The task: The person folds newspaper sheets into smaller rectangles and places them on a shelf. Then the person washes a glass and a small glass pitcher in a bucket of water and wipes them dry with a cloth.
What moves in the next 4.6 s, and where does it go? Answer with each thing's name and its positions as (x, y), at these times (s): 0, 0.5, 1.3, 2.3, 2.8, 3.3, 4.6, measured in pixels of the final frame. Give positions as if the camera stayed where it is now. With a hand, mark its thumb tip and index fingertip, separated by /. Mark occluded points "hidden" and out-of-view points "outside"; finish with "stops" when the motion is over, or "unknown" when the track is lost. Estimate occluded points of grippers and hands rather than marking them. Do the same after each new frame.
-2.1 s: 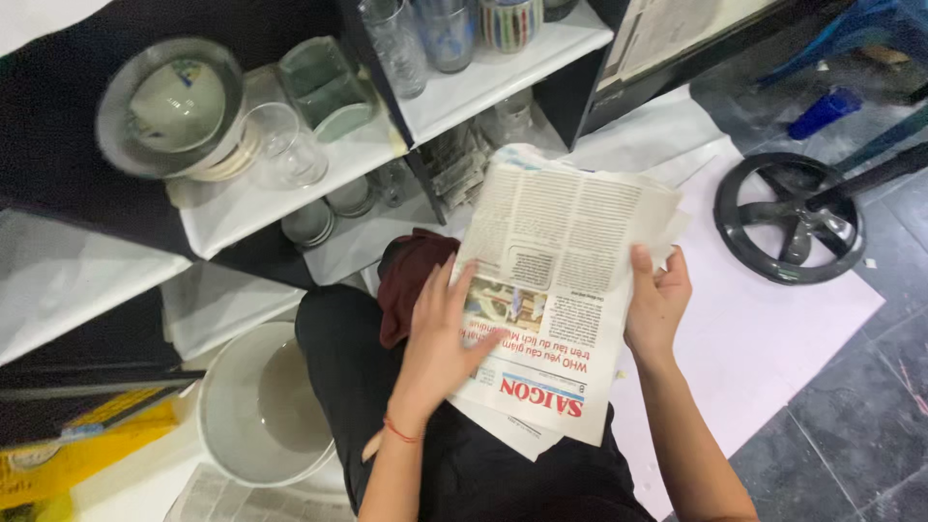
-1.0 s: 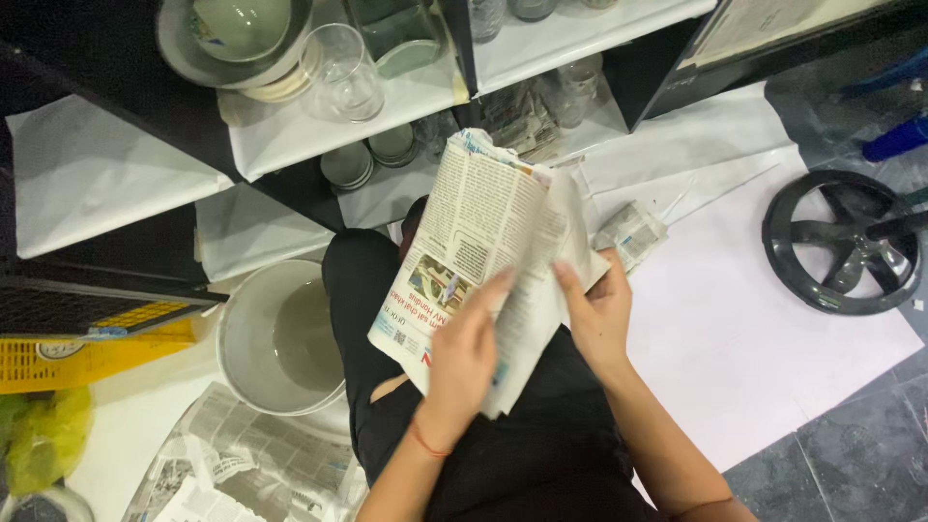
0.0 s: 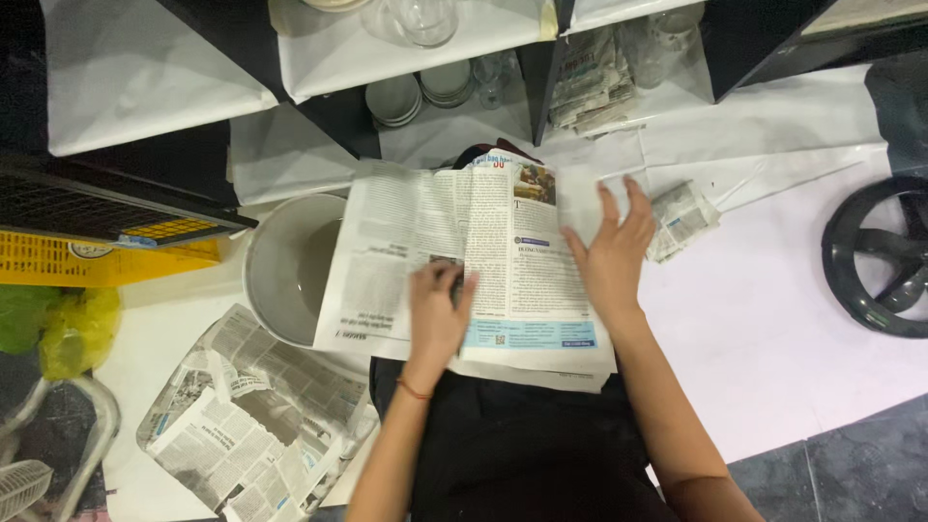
large newspaper sheet with red SAIGON masthead: (442, 254) (464, 301) (406, 261) (468, 269) stops
smaller newspaper sheet with photo and blue strip: (539, 261) (573, 286) (501, 280) (499, 256) (509, 301) (500, 260) (525, 244)
left hand: (476, 280)/(462, 268) (583, 391)/(586, 317) (507, 323)/(512, 278) (449, 269)/(445, 240) (440, 255)/(452, 254) (492, 265)/(483, 222) (500, 208)/(482, 154)
right hand: (566, 227)/(606, 185) (571, 291)/(588, 233) (586, 277)/(561, 239) (557, 263)/(546, 250) (575, 262)/(558, 272) (575, 265)/(546, 262) (588, 233)/(585, 237)

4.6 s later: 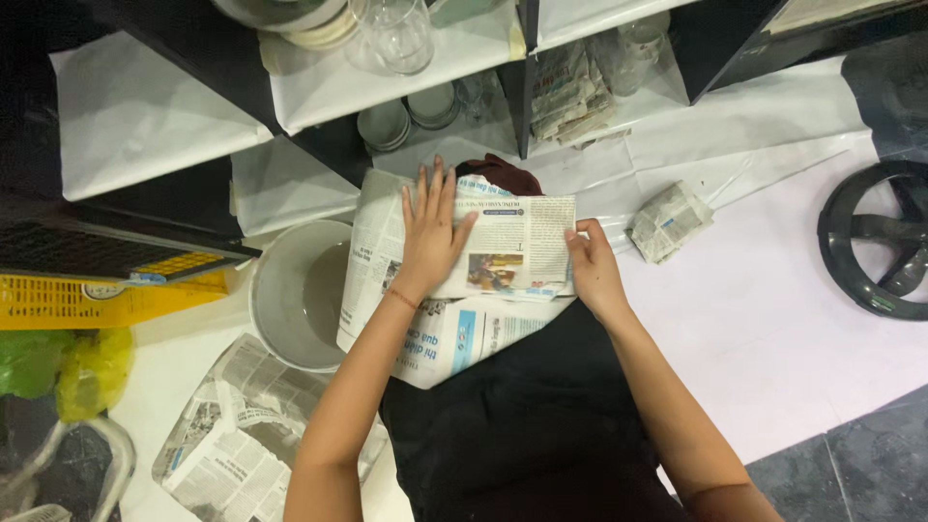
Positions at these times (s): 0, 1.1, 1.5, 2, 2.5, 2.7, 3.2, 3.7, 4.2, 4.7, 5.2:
large newspaper sheet with red SAIGON masthead: (428, 304) (428, 304) (428, 304) (428, 304) (428, 304) (428, 304) (497, 249) (463, 259) (483, 219) (507, 216) (473, 305)
smaller newspaper sheet with photo and blue strip: (505, 246) (499, 264) (499, 268) (525, 264) (529, 242) (558, 202) (567, 76) (549, 58) stops
left hand: (479, 214)/(455, 163) (459, 240)/(477, 238) (458, 220)/(471, 228) (511, 228)/(507, 210) (518, 188)/(517, 188) (512, 175)/(512, 175) (566, 195)/(564, 174) (584, 303)/(579, 253) (536, 398)/(541, 321) (477, 332)/(490, 298) (497, 373)/(508, 353)
right hand: (568, 231)/(566, 234) (556, 264)/(541, 268) (552, 276)/(540, 281) (539, 232)/(533, 228) (558, 238)/(554, 248) (600, 215)/(593, 222) (586, 86)/(588, 83) (565, 242)/(563, 220) (632, 245)/(629, 242) (702, 301)/(669, 260) (590, 317)/(525, 229)

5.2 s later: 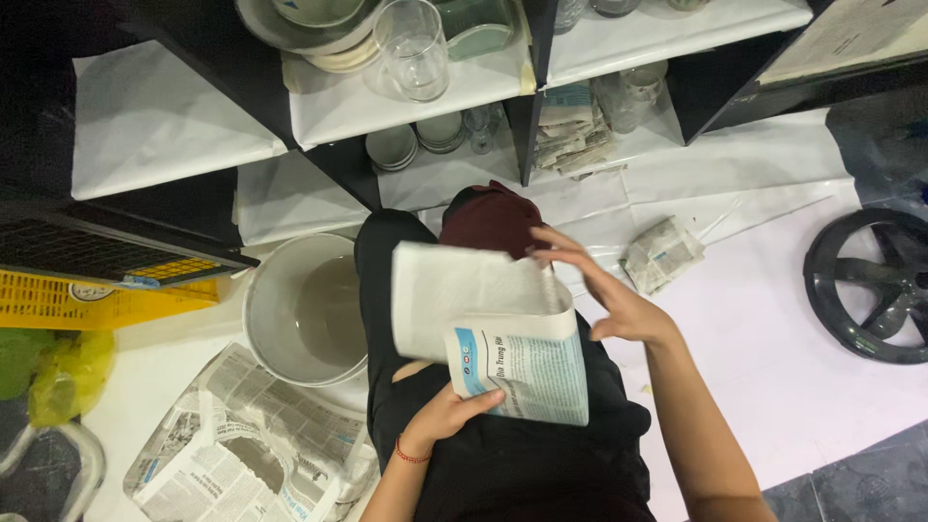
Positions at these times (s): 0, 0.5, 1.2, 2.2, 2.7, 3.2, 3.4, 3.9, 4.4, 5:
large newspaper sheet with red SAIGON masthead: (493, 326) (467, 357) (435, 302) outside outside outside outside outside outside outside
left hand: (498, 396)/(510, 376) (455, 384)/(468, 376) (395, 312)/(412, 285) (209, 505)/(149, 482) outside/(209, 517) outside outside outside outside (249, 493)/(220, 453)
right hand: (598, 347)/(539, 258) (559, 359)/(532, 327) (545, 416)/(528, 262) (484, 296)/(491, 279) (450, 322)/(433, 279) (460, 407)/(462, 364) (461, 408)/(485, 372) (399, 521)/(450, 500) (341, 443)/(320, 410) (411, 363)/(391, 327)

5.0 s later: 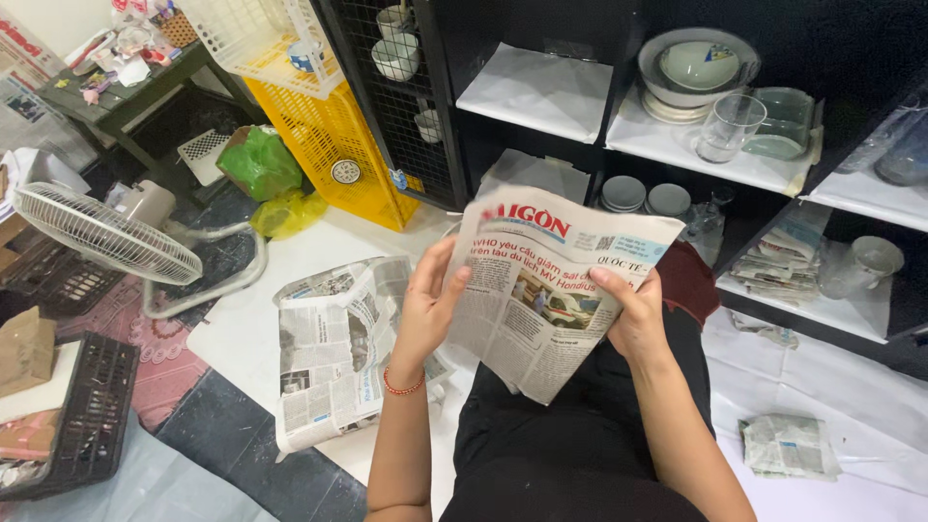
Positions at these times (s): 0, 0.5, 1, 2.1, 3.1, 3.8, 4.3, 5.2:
large newspaper sheet with red SAIGON masthead: (548, 290) (544, 231) (464, 250) (554, 268) (531, 277) (513, 196) (521, 189) (528, 186)
left hand: (466, 269)/(464, 239) (493, 285)/(494, 270) (496, 310)/(495, 278) (438, 289)/(399, 259) (376, 295)/(408, 267) (516, 285)/(531, 280) (450, 241)/(470, 232) (460, 254)/(478, 244)
right hand: (599, 275)/(597, 251) (574, 246)/(611, 195) (547, 253)/(553, 261) (688, 226)/(702, 236) (634, 229)/(673, 194) (655, 250)/(670, 251) (660, 257)/(677, 257) (660, 258)/(674, 261)

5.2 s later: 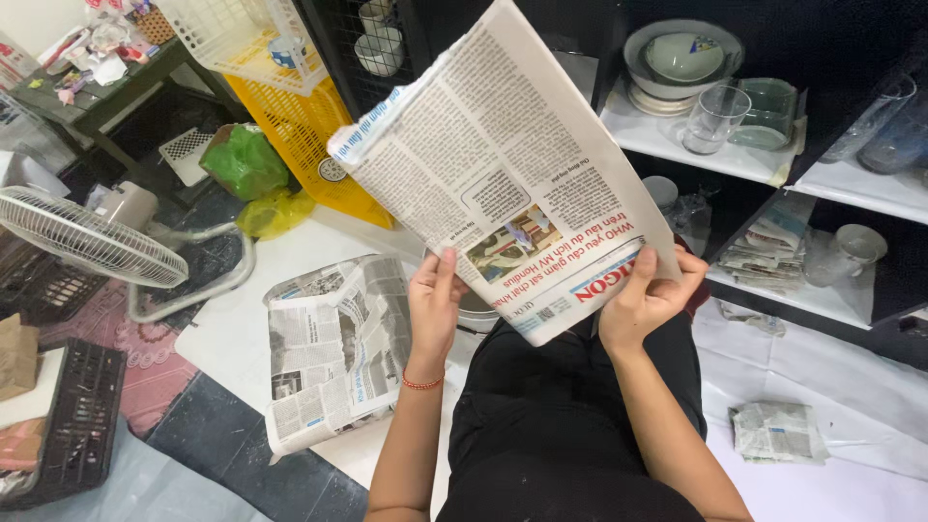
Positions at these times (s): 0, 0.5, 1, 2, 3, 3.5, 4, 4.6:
large newspaper sheet with red SAIGON masthead: (515, 181) (485, 218) (420, 313) (448, 256) (452, 264) (472, 292) (478, 342) (482, 329)
left hand: (447, 251)/(466, 241) (457, 286)/(453, 287) (402, 350)/(410, 336) (427, 293)/(416, 269) (427, 318)/(425, 302) (423, 312)/(425, 296) (418, 308)/(399, 324) (532, 285)/(502, 272)
right hand: (648, 253)/(662, 256) (551, 263)/(579, 245) (467, 337)/(474, 326) (527, 276)/(540, 232) (541, 294)/(549, 218) (555, 303)/(557, 232) (562, 315)/(571, 327) (557, 286)/(532, 283)

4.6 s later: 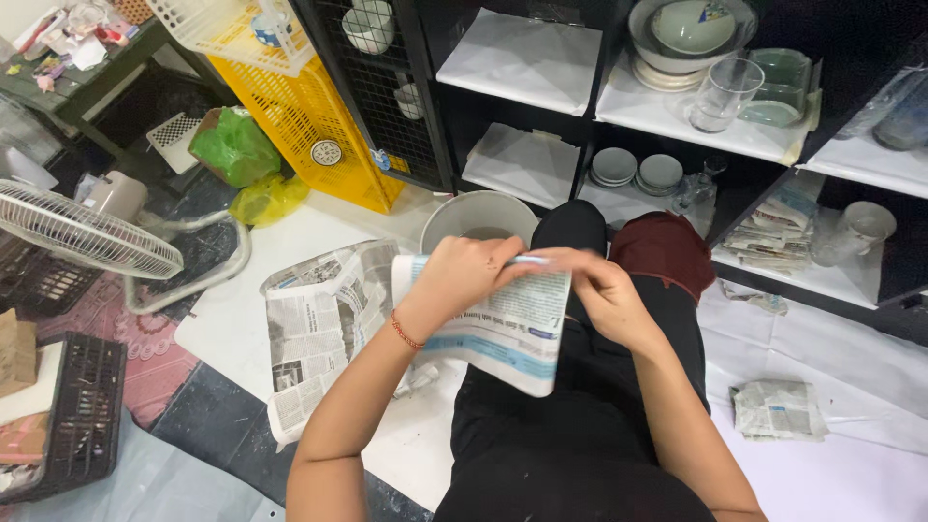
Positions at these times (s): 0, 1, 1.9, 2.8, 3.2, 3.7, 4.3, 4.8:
large newspaper sheet with red SAIGON masthead: (490, 316) (546, 291) (641, 309) (735, 367) (700, 389) (692, 393) (725, 363) (730, 363)
left hand: (542, 270)/(511, 258) (507, 254)/(471, 263) (678, 303)/(667, 291) (727, 333)/(741, 334) (685, 369)/(706, 358) (648, 346)/(688, 353) (681, 309)/(699, 305) (703, 337)/(707, 327)
right hand: (567, 271)/(542, 269) (614, 242)/(612, 245) (729, 343)/(763, 300) (756, 388)/(804, 360) (738, 413)/(739, 388) (734, 418)/(723, 394) (799, 419)/(769, 396) (805, 418)/(782, 402)

